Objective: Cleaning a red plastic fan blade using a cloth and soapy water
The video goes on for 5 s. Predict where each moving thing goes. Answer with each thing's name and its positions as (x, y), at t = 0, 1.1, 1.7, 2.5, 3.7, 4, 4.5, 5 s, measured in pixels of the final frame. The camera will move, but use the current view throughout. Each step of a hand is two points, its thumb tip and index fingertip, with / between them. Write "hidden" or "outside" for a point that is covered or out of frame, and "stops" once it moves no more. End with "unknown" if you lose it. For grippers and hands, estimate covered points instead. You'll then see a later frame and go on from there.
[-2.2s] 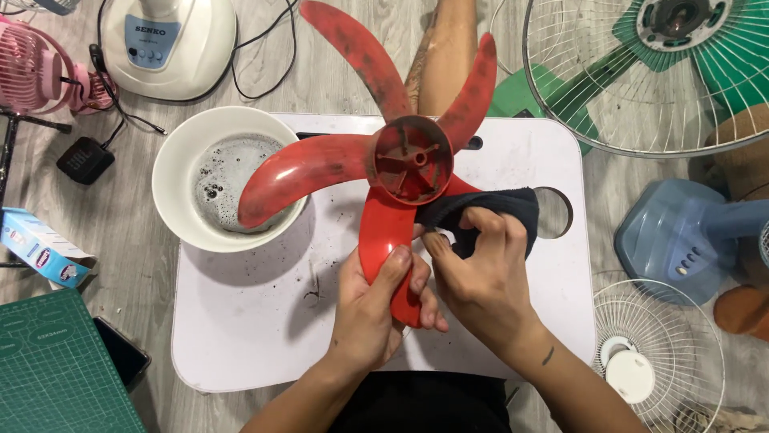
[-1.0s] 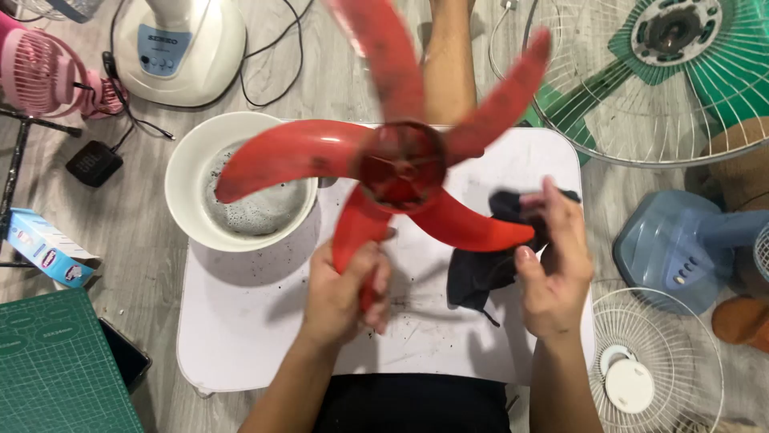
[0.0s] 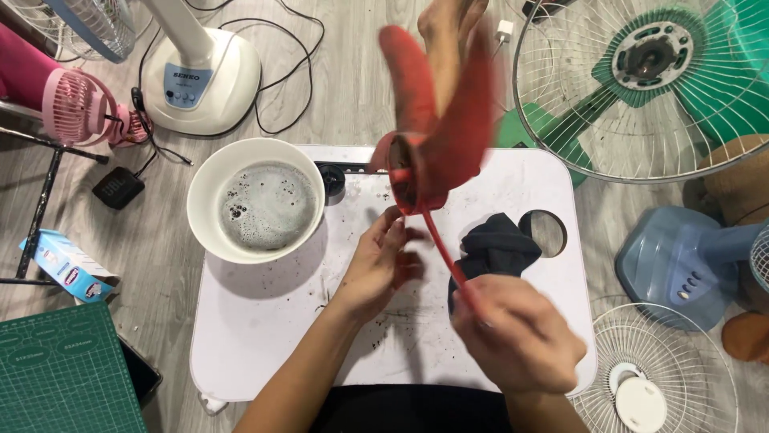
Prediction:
red plastic fan blade: (415, 172) (365, 187) (382, 181) (387, 187) (400, 194) (401, 193) (402, 189) (395, 193)
dark cleaning cloth: (495, 253) (495, 253) (475, 263) (447, 244) (440, 218) (446, 218) (454, 216) (448, 219)
left hand: (399, 219)/(421, 211) (382, 259)/(406, 265) (397, 280)/(414, 237) (403, 273)/(409, 253) (410, 287)/(426, 251) (410, 282)/(417, 236) (409, 277)/(425, 248) (405, 281)/(419, 238)
right hand: (457, 300)/(477, 303) (499, 282)/(499, 276) (478, 303)/(472, 290) (481, 232)/(483, 239) (403, 253)/(406, 244) (411, 248)/(405, 235) (427, 237)/(423, 223) (421, 244)/(423, 234)

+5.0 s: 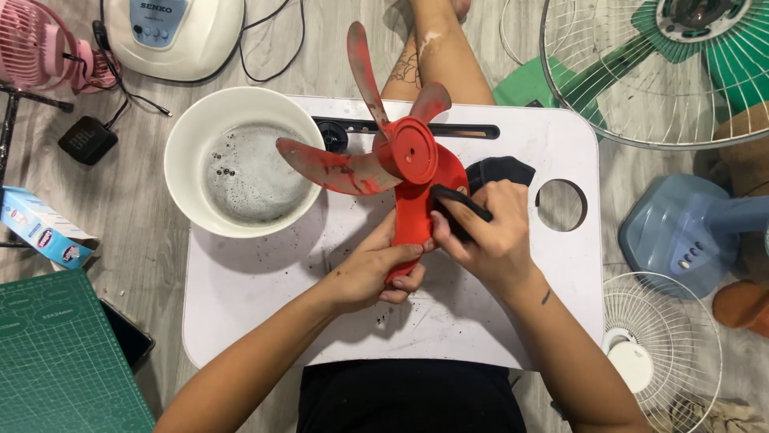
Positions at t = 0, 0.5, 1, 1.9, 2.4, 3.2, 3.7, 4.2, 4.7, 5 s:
red plastic fan blade: (407, 152) (408, 150) (406, 134) (419, 158) (432, 166) (418, 161) (421, 158) (408, 157) (413, 164) (420, 161)
dark cleaning cloth: (487, 186) (490, 188) (470, 197) (486, 210) (458, 206) (435, 230) (437, 229) (499, 185) (474, 192) (473, 197)
left hand: (415, 249)/(431, 203) (418, 249)/(435, 209) (416, 240)/(425, 196) (423, 250)/(438, 226) (441, 261)/(457, 234) (437, 257)/(454, 233) (434, 256)/(458, 233) (420, 248)/(456, 208) (429, 256)/(448, 229) (437, 260)/(453, 231)
right hand: (436, 210)/(438, 199) (422, 213)/(415, 201) (453, 185)/(454, 164) (504, 186)/(499, 197) (446, 167)/(471, 232) (409, 142)/(438, 218) (421, 148)/(454, 216) (549, 169)/(546, 117) (475, 185)/(478, 169) (456, 215)/(449, 198)

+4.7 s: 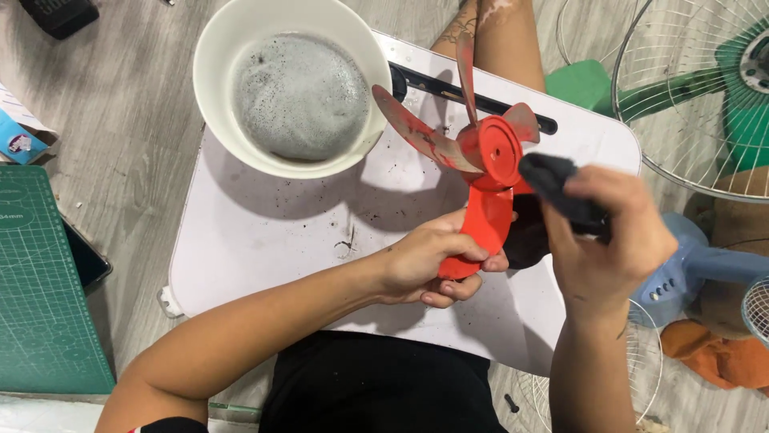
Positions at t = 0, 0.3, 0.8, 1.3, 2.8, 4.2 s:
dark cleaning cloth: (550, 202) (535, 204) (517, 197) (528, 197) (542, 227) (560, 233)
left hand: (476, 255)/(500, 230) (478, 260)/(500, 233) (478, 259)/(493, 232) (476, 256)/(497, 226) (474, 255)/(491, 231) (509, 253)/(499, 255)
right hand: (548, 193)/(571, 180) (506, 217)/(510, 198) (494, 219)/(489, 194) (504, 204)/(500, 191) (521, 203)/(542, 194) (512, 261)/(517, 255)

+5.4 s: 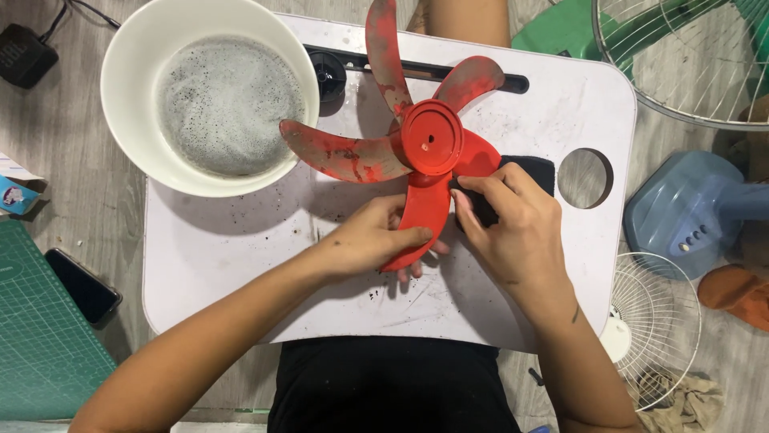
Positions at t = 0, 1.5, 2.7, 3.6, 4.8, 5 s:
left hand: (428, 232)/(433, 224) (446, 251)/(456, 226) (449, 256)/(460, 209) (451, 259)/(456, 235) (447, 254)/(456, 206) (438, 255)/(448, 200)
right hand: (457, 189)/(462, 185) (451, 194)/(452, 192) (460, 189)/(469, 183) (438, 212)/(437, 198) (455, 195)/(459, 186) (441, 203)/(439, 198)

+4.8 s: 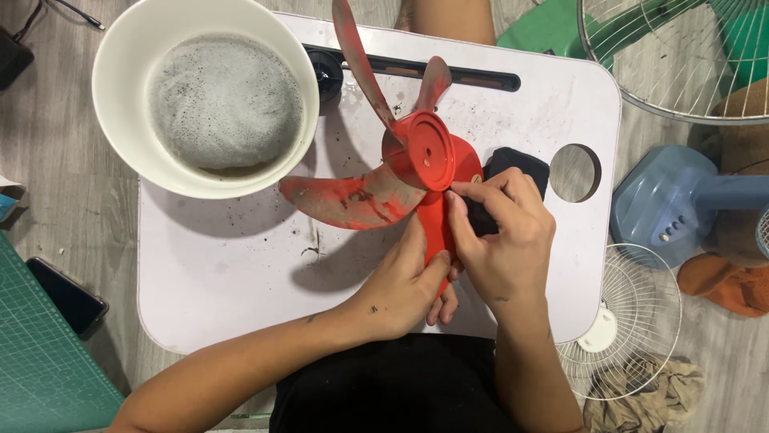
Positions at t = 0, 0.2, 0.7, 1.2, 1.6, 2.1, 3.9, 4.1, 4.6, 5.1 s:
red plastic fan blade: (423, 152) (428, 151) (431, 142) (434, 134) (418, 206) (414, 189) (470, 212) (473, 206) (470, 192) (474, 191)
dark cleaning cloth: (507, 180) (509, 183) (519, 229) (545, 243) (567, 256) (540, 238) (564, 238) (596, 226) (580, 229) (577, 260)
left hand: (444, 257)/(451, 209) (435, 259)/(443, 203) (434, 249)/(450, 217) (409, 271)/(431, 242) (334, 317)/(374, 294) (356, 270)/(353, 239) (425, 294)/(447, 214) (435, 271)/(452, 199) (403, 234)/(425, 221) (417, 244)/(446, 209)
right hand: (451, 199)/(454, 190) (437, 207)/(435, 203) (525, 235)/(527, 211) (627, 241)/(639, 232) (636, 282)/(636, 268) (578, 259)/(598, 243) (603, 263)/(618, 267) (663, 238)/(674, 223) (603, 244)/(629, 229) (529, 266)/(502, 226)

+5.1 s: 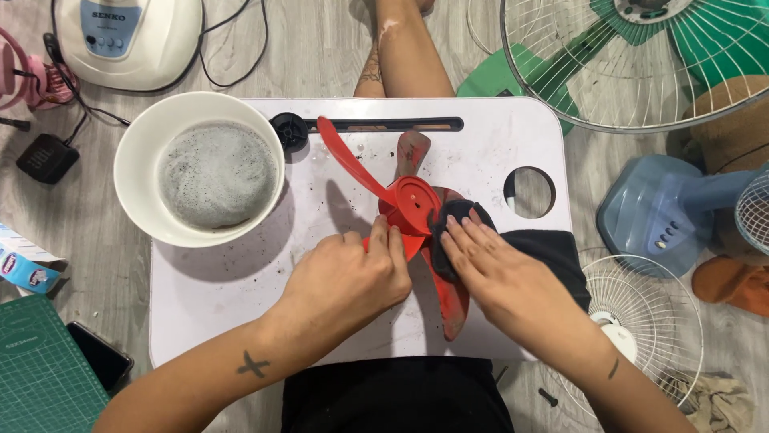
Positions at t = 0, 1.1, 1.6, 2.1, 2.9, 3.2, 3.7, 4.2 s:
red plastic fan blade: (412, 207) (417, 197) (420, 195) (405, 148) (430, 192) (393, 272) (402, 262) (405, 241)
dark cleaning cloth: (511, 253) (503, 264) (506, 279) (517, 268) (510, 238) (601, 261) (538, 205) (519, 230)
left hand: (372, 255)/(392, 224) (371, 237)/(383, 203) (369, 233)/(380, 202) (355, 207)/(366, 169) (370, 207)/(366, 190) (345, 255)/(355, 223) (381, 235)/(377, 203) (413, 273)/(399, 192)
right hand: (475, 264)/(442, 232) (440, 314)/(439, 269) (450, 334)/(443, 321) (523, 282)/(521, 265) (562, 244)/(532, 228) (701, 243)/(682, 227) (595, 191)/(576, 215) (524, 227)/(521, 202)

